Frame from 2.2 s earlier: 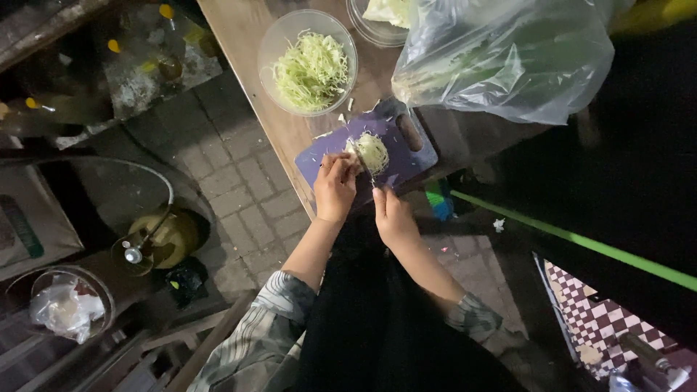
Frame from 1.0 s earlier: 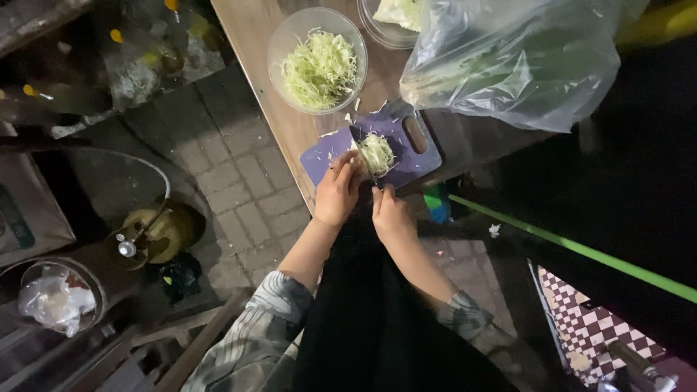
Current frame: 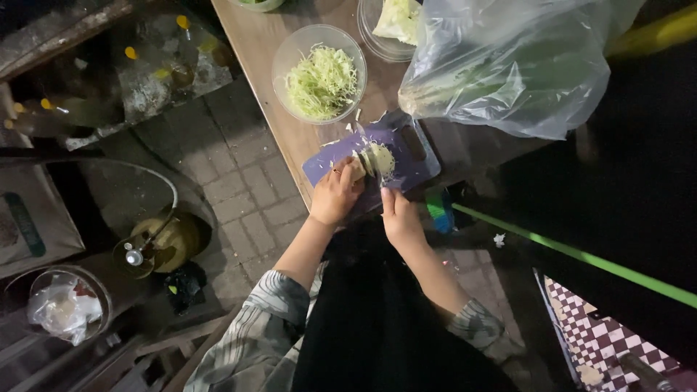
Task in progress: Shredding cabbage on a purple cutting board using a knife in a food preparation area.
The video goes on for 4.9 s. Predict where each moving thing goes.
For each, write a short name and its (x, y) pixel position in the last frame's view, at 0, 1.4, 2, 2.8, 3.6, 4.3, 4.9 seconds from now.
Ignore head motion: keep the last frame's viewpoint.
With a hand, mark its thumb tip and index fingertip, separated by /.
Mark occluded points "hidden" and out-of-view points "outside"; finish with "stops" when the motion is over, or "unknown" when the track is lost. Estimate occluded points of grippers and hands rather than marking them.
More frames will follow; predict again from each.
kitchen knife: (376, 166) (365, 175) (364, 183) (357, 172) (369, 172) (360, 178) (354, 161)
left hand: (358, 179)/(353, 168) (348, 179)/(344, 170) (349, 172)/(342, 168) stops
right hand: (383, 190)/(381, 201) (375, 207)/(375, 209) (376, 209)/(380, 210) (361, 200)/(375, 206) (377, 200)/(382, 205) (366, 207)/(380, 211) (359, 190)/(371, 197)

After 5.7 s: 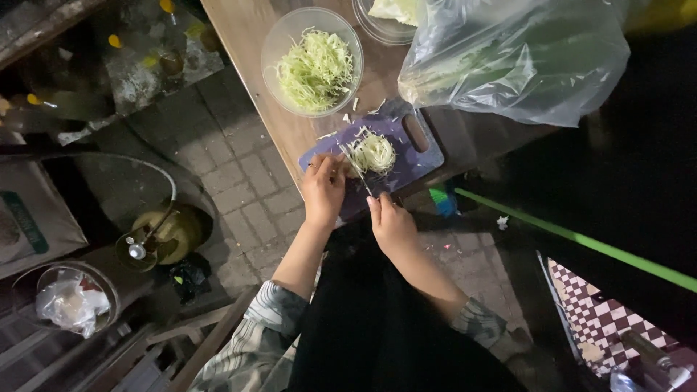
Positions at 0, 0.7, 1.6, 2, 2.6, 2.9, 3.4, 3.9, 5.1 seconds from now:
kitchen knife: (360, 174) (360, 172) (356, 171) (355, 168) (359, 172) (360, 177) (350, 163) (357, 172) (359, 168)
right hand: (367, 201)/(376, 208) (369, 201)/(383, 203) (363, 197)/(375, 200) (363, 195)/(378, 195) (368, 198)/(376, 207) (371, 204)/(377, 205) (357, 191)/(372, 195) (367, 201)/(374, 207) (370, 194)/(379, 203)

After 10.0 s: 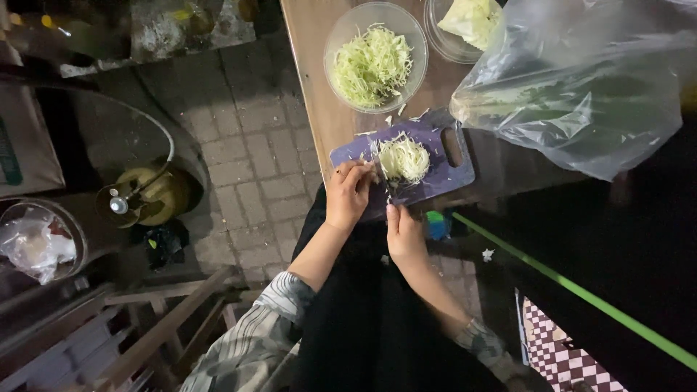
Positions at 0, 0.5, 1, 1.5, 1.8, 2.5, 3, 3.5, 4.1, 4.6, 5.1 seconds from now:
kitchen knife: (384, 180) (386, 182) (382, 180) (374, 175) (375, 172) (374, 182) (369, 173) (373, 180) (364, 169) (371, 177) (369, 182)
small cabbage wedge: (374, 172) (372, 172) (371, 170) (367, 171) (365, 168) (364, 171) stops
left hand: (371, 172)/(369, 170) (368, 174)/(369, 168) (369, 172)/(369, 169) (369, 174)/(370, 172) (365, 173)/(367, 172) (359, 172)/(360, 169) (362, 175)/(363, 174) (360, 175)/(359, 174) (357, 174)/(359, 174) stops
right hand: (390, 208)/(389, 206) (394, 210)/(389, 216) (388, 208)/(388, 212) (380, 207)/(390, 212) (383, 203)/(389, 211) (380, 214)/(385, 213) (376, 203)/(381, 210) (379, 210)/(382, 213) (371, 200)/(378, 209) (379, 206)/(382, 211) (377, 212)/(379, 214)

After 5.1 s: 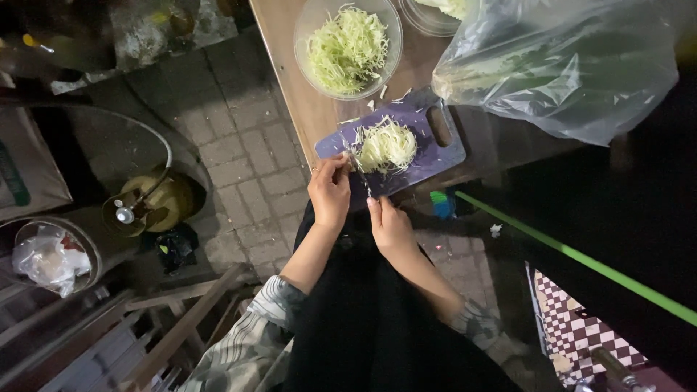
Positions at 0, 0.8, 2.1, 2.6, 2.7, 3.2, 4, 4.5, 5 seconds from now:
kitchen knife: (360, 172) (363, 169) (352, 165) (362, 177) (363, 176) (359, 172) (351, 163) (365, 171) (398, 169)
right hand: (371, 202)/(375, 203) (375, 198)/(378, 201) (359, 194)/(369, 199) (372, 207)/(386, 209) (375, 204)/(384, 206) (369, 203)/(374, 203) (360, 195)/(371, 203) (374, 201)/(381, 202) (416, 207)/(430, 203)

